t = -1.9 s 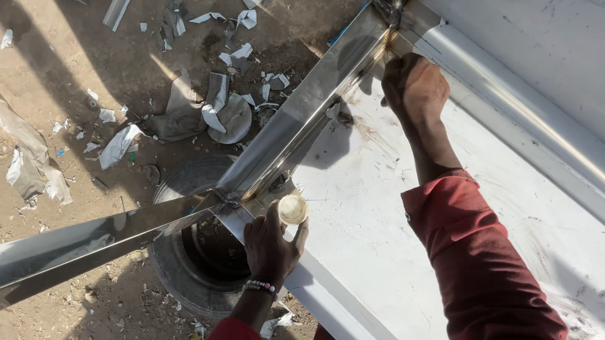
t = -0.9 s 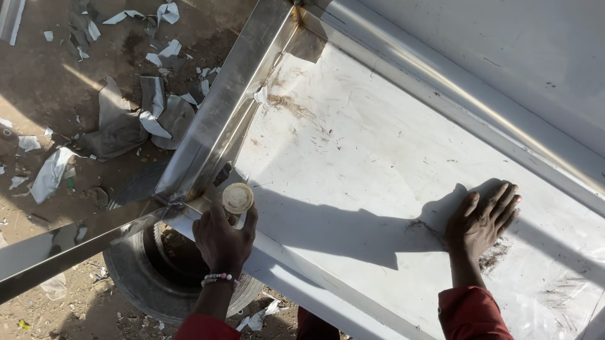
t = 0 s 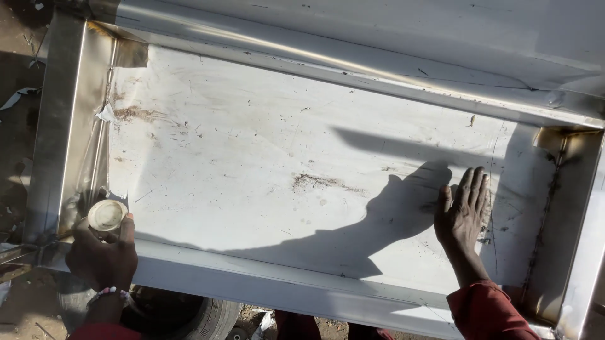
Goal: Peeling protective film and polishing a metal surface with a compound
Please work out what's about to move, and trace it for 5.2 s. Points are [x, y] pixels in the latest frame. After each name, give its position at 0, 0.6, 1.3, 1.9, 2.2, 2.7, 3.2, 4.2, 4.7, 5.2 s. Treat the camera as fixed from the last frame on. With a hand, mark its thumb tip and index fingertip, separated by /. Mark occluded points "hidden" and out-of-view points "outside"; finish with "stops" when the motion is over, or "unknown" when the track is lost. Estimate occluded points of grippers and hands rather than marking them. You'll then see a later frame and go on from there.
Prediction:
small round jar of polishing compound: [107, 216] [97, 219] [103, 217] [112, 216] [92, 222] [84, 223] [88, 223] [99, 222] stops
left hand: [127, 216]/[91, 219] [119, 216]/[84, 223] [123, 215]/[89, 219] [133, 218]/[103, 221] [114, 216]/[76, 226] [108, 215]/[66, 227] [110, 216]/[68, 228] [124, 215]/[77, 225] [128, 216]/[77, 224] [124, 221]/[83, 232]
right hand: [448, 190]/[476, 172] [510, 203]/[523, 212] [423, 199]/[442, 174] [216, 249]/[206, 262] [226, 242]/[222, 221] [151, 213]/[146, 198] [148, 196]/[118, 176] [133, 109]/[146, 78] [136, 103]/[141, 71] [175, 110]/[189, 82]

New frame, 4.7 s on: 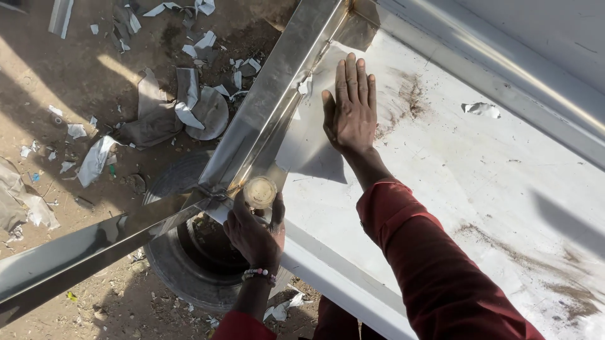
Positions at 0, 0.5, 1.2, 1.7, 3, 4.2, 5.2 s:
small round jar of polishing compound: [260, 193] [255, 195] [251, 189] [246, 190] [240, 189] [351, 234] [332, 218]
crumpled scrap of white protective film: [482, 110] [482, 110] [482, 110] [482, 110] [561, 264] outside outside
left hand: [280, 195]/[240, 188] [276, 199]/[239, 195] [269, 196]/[237, 193] [263, 194]/[234, 193] [257, 191]/[234, 195] [354, 241]/[335, 230] [340, 234]/[316, 214]
right hand: [332, 89]/[352, 58] [366, 110]/[388, 85] [501, 243]/[525, 226] [528, 273]/[550, 252] [561, 267]/[583, 264] outside outside

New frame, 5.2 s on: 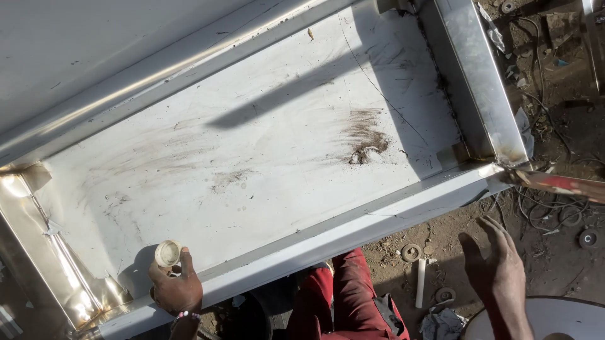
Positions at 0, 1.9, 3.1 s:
left hand: [185, 255]/[158, 264] [189, 260]/[184, 263] [196, 259]/[175, 266]
right hand: [460, 242]/[481, 223] [390, 4]/outside [409, 90]/[439, 93]

